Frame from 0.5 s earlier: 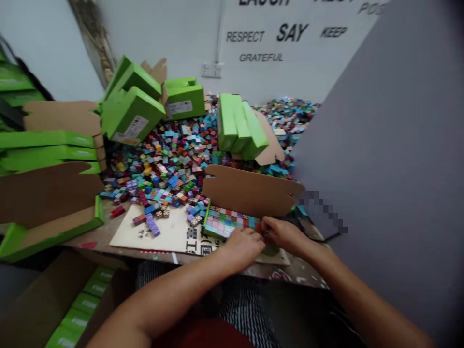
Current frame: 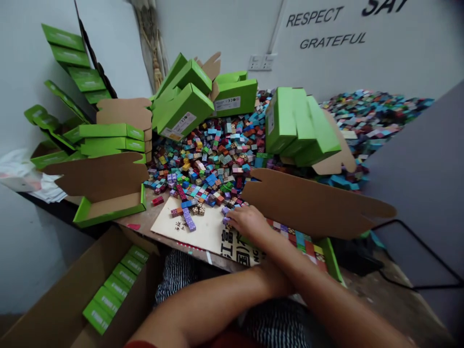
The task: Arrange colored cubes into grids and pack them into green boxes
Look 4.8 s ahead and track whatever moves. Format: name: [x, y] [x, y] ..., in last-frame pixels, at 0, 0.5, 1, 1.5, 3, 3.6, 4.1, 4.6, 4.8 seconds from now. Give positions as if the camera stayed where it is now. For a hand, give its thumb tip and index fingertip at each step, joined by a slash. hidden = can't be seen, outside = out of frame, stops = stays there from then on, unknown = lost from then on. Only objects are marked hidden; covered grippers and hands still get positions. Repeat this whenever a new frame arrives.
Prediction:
small purple cube piece: [226, 212] [270, 216] [342, 234] hidden hidden hidden hidden hidden hidden
right hand: [231, 219]/[232, 221] [260, 221]/[257, 222] [326, 236]/[328, 235] [322, 241]/[315, 240] [211, 217]/[203, 212] [208, 195]/[202, 187] [199, 198]/[204, 184] [198, 200]/[199, 188] [199, 198]/[199, 185]

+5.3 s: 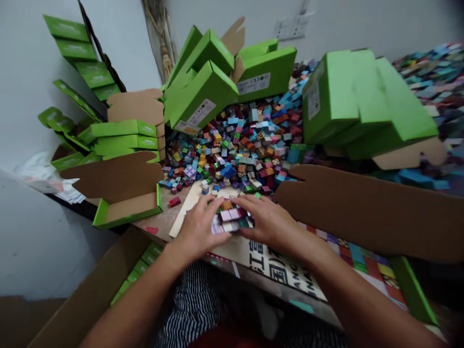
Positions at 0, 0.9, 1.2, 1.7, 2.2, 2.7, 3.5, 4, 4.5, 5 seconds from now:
grid of multicolored cubes: [232, 218] [227, 234] [230, 234] [228, 234] [227, 231] [226, 232] [229, 234] [222, 238] [223, 237] [224, 233]
blue cube strip: hidden hidden hidden hidden [238, 233] [237, 233] [245, 237] [239, 242] stops
left hand: [228, 232]/[226, 199] [218, 242]/[221, 229] [222, 245]/[221, 224] [227, 250]/[224, 225] [228, 246]/[222, 220] [229, 249]/[222, 222] [228, 248]/[227, 225] [222, 246]/[220, 225] [219, 249]/[224, 225] [226, 248]/[226, 220]
right hand: [244, 228]/[230, 202] [236, 223]/[228, 218] [251, 218]/[239, 215] [237, 245]/[229, 224] [243, 217]/[237, 215] [244, 242]/[235, 224] [248, 245]/[233, 222] [237, 247]/[221, 228] [237, 248]/[222, 227] [256, 247]/[243, 242]

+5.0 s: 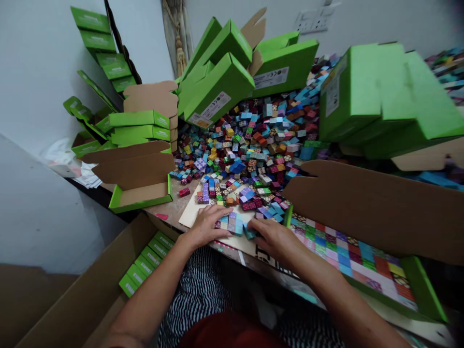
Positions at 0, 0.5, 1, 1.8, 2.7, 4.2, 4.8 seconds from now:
grid of multicolored cubes: [231, 223] [229, 224] [228, 225] [228, 224] [226, 225] [221, 228] [222, 226]
blue cube strip: [249, 232] [256, 223] hidden hidden hidden hidden hidden
left hand: [232, 236]/[234, 210] [224, 232]/[228, 219] [220, 208]/[222, 198] [224, 207]/[229, 200] [214, 202]/[219, 197] [230, 197]/[236, 193] [206, 217]/[212, 216]
right hand: [263, 237]/[250, 232] [262, 229]/[256, 224] [233, 204]/[226, 198] [244, 223]/[237, 214] [239, 228]/[234, 221] [231, 234]/[224, 223] [232, 236]/[226, 222]

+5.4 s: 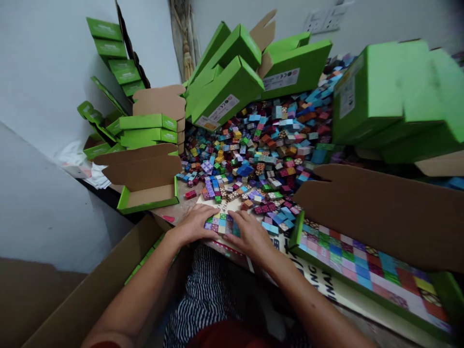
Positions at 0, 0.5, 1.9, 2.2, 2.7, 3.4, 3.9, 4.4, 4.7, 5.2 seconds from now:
grid of multicolored cubes: [221, 224] [216, 218] [214, 222] [214, 221] [214, 223] [210, 220] [214, 220] [221, 224] [223, 226] [225, 224]
left hand: [219, 238]/[221, 212] [218, 233]/[220, 211] [218, 235]/[218, 211] [219, 235]/[216, 210] [219, 235]/[216, 211] [216, 231]/[213, 211] [223, 237]/[221, 210] [225, 238]/[225, 210] [228, 238]/[230, 214] [236, 240]/[240, 217]
right hand: [227, 233]/[226, 213] [233, 202]/[229, 190] [231, 220]/[222, 205] [238, 233]/[223, 216] [232, 216]/[216, 209] [224, 237]/[225, 225] [233, 230]/[228, 213] [235, 230]/[227, 212] [239, 226]/[231, 213] [222, 195]/[214, 180]

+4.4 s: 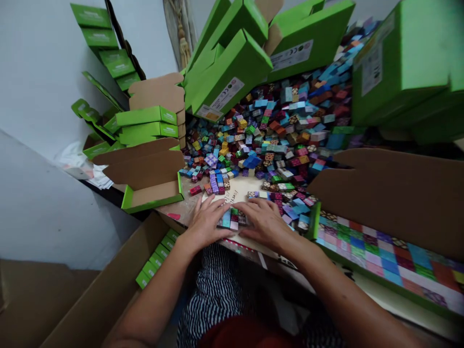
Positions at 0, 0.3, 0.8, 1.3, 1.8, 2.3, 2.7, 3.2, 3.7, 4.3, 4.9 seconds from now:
grid of multicolored cubes: [229, 219] [231, 221] [234, 219] [234, 221] [237, 220] [236, 221] [238, 220] [211, 217] [227, 218] [227, 217] [236, 219]
left hand: [235, 234]/[234, 205] [237, 234]/[238, 209] [246, 236]/[249, 212] [246, 233]/[248, 212] [241, 234]/[247, 210] [239, 235]/[246, 211] [242, 234]/[249, 209] [208, 221]/[207, 207] [223, 234]/[216, 202] [222, 230]/[216, 203] [256, 236]/[247, 206]
right hand: [245, 225]/[235, 207] [248, 221]/[240, 207] [229, 189]/[220, 174] [235, 194]/[226, 184] [254, 224]/[246, 202] [252, 229]/[240, 225] [257, 214]/[251, 206] [211, 202]/[202, 201] [231, 186]/[217, 182] [232, 203]/[224, 202] [266, 220]/[248, 207]

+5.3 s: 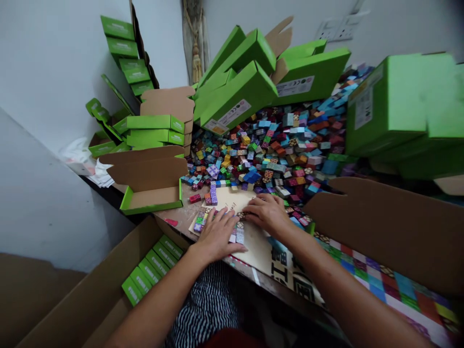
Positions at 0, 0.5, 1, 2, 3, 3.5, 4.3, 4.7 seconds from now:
purple patterned cube strip: [213, 193] [212, 194] [220, 195] [227, 195] [227, 195] [227, 195] [228, 195] [229, 200]
left hand: [247, 251]/[241, 219] [246, 251]/[242, 221] [247, 251]/[241, 224] [245, 252]/[239, 223] [225, 241]/[227, 223] [236, 244]/[227, 223] [223, 241]/[216, 216] [220, 240]/[219, 221]
right hand: [245, 215]/[242, 211] [215, 199]/[212, 192] [234, 199]/[226, 195] [245, 218]/[239, 210] [234, 204]/[229, 202] [242, 243]/[231, 210] [229, 202]/[221, 192] [231, 204]/[226, 197]

